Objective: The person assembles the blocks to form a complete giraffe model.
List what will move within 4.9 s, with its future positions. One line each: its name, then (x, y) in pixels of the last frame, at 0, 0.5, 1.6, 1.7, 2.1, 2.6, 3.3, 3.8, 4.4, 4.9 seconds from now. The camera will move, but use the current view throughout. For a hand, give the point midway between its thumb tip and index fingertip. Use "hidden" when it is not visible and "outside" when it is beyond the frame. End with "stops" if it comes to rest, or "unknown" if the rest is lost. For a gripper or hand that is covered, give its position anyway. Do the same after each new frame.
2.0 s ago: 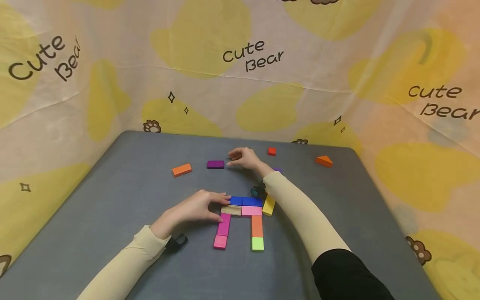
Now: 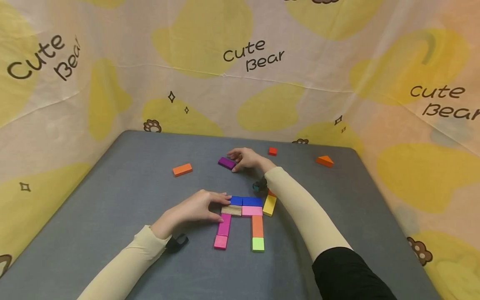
dark purple rectangular block: (227, 163) (226, 164) (236, 161) (239, 159) (253, 154) (270, 152) (282, 158) (281, 162) stops
right hand: (227, 162) (223, 165) (234, 162) (237, 160) (250, 155) (268, 153) (279, 159) stops

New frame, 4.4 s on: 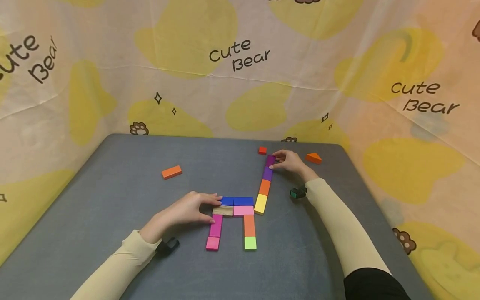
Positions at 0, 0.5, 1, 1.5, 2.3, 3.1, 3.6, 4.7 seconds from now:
right hand: (269, 161) (269, 161) (269, 161) (270, 154) (262, 150) (262, 151) (263, 149) (271, 151)

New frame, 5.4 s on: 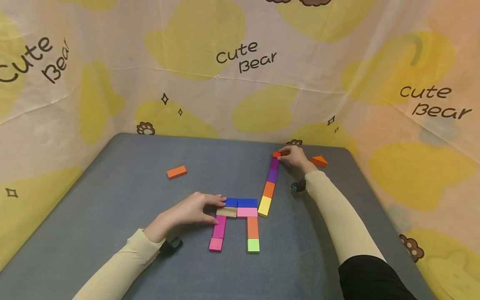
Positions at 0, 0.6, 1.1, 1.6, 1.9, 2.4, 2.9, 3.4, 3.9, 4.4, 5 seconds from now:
right hand: (276, 155) (277, 154) (276, 154) (276, 154) (279, 152) (303, 146) (321, 154) (319, 160) (316, 159) (316, 160) (311, 156)

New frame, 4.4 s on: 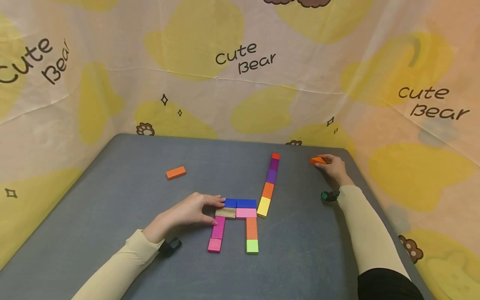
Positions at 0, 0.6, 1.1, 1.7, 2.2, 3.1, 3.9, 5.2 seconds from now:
orange triangular block: (318, 161) (313, 158) (305, 156) (295, 156) (290, 156) stops
right hand: (316, 160) (310, 157) (302, 155) (292, 155) (287, 155) (284, 156) (284, 156) (287, 163)

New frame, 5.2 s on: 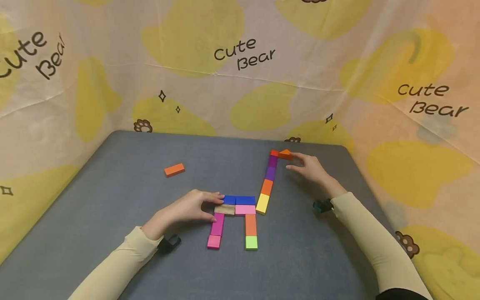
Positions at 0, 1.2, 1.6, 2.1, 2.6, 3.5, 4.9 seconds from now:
orange rectangular block: (174, 170) (174, 170) (174, 170) (174, 170) (176, 169) (179, 173) (203, 202)
left hand: (218, 211) (218, 211) (216, 208) (185, 172) (172, 170) (172, 174) (196, 205)
right hand: (286, 160) (262, 186) stops

